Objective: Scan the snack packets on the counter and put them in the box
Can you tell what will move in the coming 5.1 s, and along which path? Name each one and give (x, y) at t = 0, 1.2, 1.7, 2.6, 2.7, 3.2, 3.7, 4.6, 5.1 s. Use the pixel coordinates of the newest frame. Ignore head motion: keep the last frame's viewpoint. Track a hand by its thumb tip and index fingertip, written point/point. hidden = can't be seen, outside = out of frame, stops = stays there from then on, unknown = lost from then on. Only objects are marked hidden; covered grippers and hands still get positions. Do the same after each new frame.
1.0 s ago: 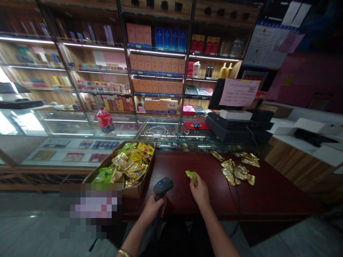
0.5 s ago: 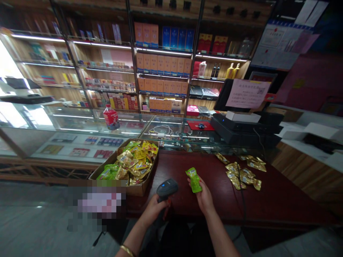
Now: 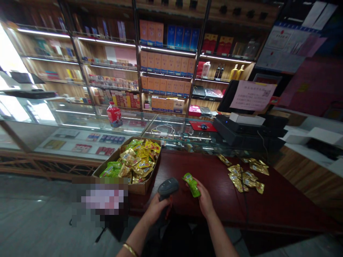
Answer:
black handheld barcode scanner: (168, 188) (166, 186) (170, 187) (175, 190) (175, 192) (185, 195) (178, 191) (169, 184) (172, 188)
gold foil snack packet: (225, 160) (223, 159) (200, 180) (199, 182) (198, 183) (201, 183) (194, 173) hidden hidden
gold foil snack packet: (238, 183) (238, 183) (238, 183) (238, 183) (238, 183) (238, 183) (238, 183) (239, 180) (200, 178)
left hand: (174, 198)/(172, 203) (172, 194)/(169, 200) (174, 198)/(172, 200) (181, 202)/(177, 204) (182, 204)/(178, 206) (186, 208)/(184, 210) unknown
right hand: (198, 184)/(193, 178) (215, 161)/(219, 159) (202, 183)/(205, 176) (198, 184)/(203, 177) (198, 184)/(202, 178) (200, 184)/(201, 178) (195, 173)/(198, 169) (222, 176)/(234, 176) (202, 181)/(205, 174)

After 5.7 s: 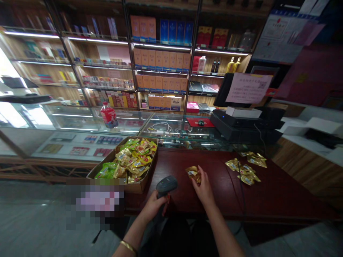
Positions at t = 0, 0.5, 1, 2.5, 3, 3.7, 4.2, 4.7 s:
gold foil snack packet: (193, 173) (170, 150) hidden hidden hidden hidden hidden hidden
gold foil snack packet: (233, 165) (233, 165) (233, 165) (198, 172) (173, 155) hidden hidden hidden
gold foil snack packet: (246, 176) (246, 176) (246, 176) (246, 176) (246, 176) (246, 176) (212, 172) (200, 174)
right hand: (194, 178)/(197, 167) (174, 155)/(175, 143) (179, 155)/(180, 148) (201, 175)/(203, 164) (177, 160)/(177, 150) (197, 161)/(199, 155) (207, 178)/(206, 172) (202, 175)/(203, 168)

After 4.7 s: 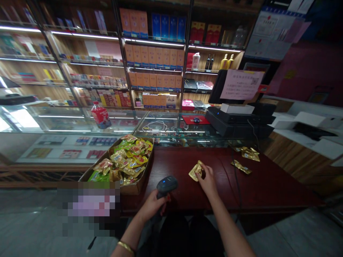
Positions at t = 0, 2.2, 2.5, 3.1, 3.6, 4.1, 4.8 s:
gold foil snack packet: (242, 167) (242, 167) (224, 162) (195, 176) (195, 174) (156, 158) hidden
left hand: (171, 196)/(169, 199) (168, 194)/(166, 197) (168, 193)/(166, 197) (171, 197)/(168, 199) (167, 195)/(166, 201) (168, 192)/(168, 190) (168, 191)/(165, 196)
right hand: (198, 173)/(199, 165) (216, 157)/(223, 155) (224, 165)/(224, 163) (193, 177)/(202, 166) (193, 178)/(199, 165) (166, 159)/(172, 146) (211, 154)/(218, 151)

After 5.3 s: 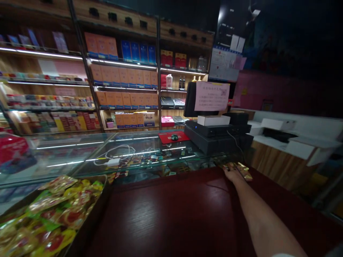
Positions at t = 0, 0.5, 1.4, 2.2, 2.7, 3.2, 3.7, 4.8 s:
gold foil snack packet: (232, 167) (202, 205) (172, 240) (104, 234) hidden hidden hidden hidden
gold foil snack packet: (238, 167) (215, 198) (210, 236) (210, 236) (210, 236) (200, 227) (166, 239) (150, 247)
gold foil snack packet: (245, 172) (228, 210) outside stops
right hand: (226, 166)/(231, 164) (206, 216)/(206, 199) (178, 233)/(172, 208) (115, 225)/(116, 203) (103, 212)/(103, 196) (206, 231)/(203, 209) (169, 229)/(173, 218) (153, 236)/(161, 223)

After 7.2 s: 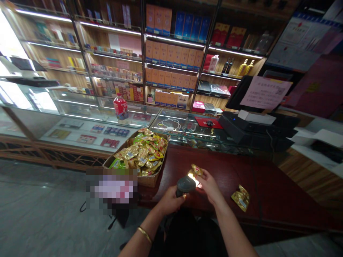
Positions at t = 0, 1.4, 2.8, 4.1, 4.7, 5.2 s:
gold foil snack packet: (196, 176) hidden (211, 175) (211, 175) (207, 178) (207, 182)
left hand: (189, 197)/(187, 196) (187, 204)/(184, 203) (188, 200)/(185, 201) stops

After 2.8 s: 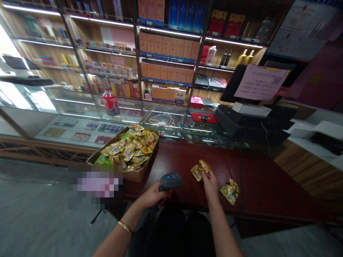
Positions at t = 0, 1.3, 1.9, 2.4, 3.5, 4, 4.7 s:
black handheld barcode scanner: (170, 182) (168, 181) (168, 180) (167, 181) (168, 176) (165, 177) (168, 178)
gold foil snack packet: (200, 170) (200, 169) (196, 173) (196, 177) (169, 145) hidden hidden
gold foil snack packet: (230, 191) (230, 191) (230, 191) (230, 191) (230, 191) (230, 191) (205, 177)
left hand: (172, 195)/(169, 196) (171, 194)/(169, 194) (172, 192)/(168, 195) (172, 192)/(168, 195) (172, 185)/(171, 185) (172, 185)/(170, 185) (172, 190)/(171, 188)
right hand: (202, 170)/(202, 166) (200, 172)/(203, 167) (194, 175)/(202, 163) (194, 174)/(192, 170) (166, 143)/(172, 133) (157, 143)/(148, 137) (202, 175)/(207, 165)

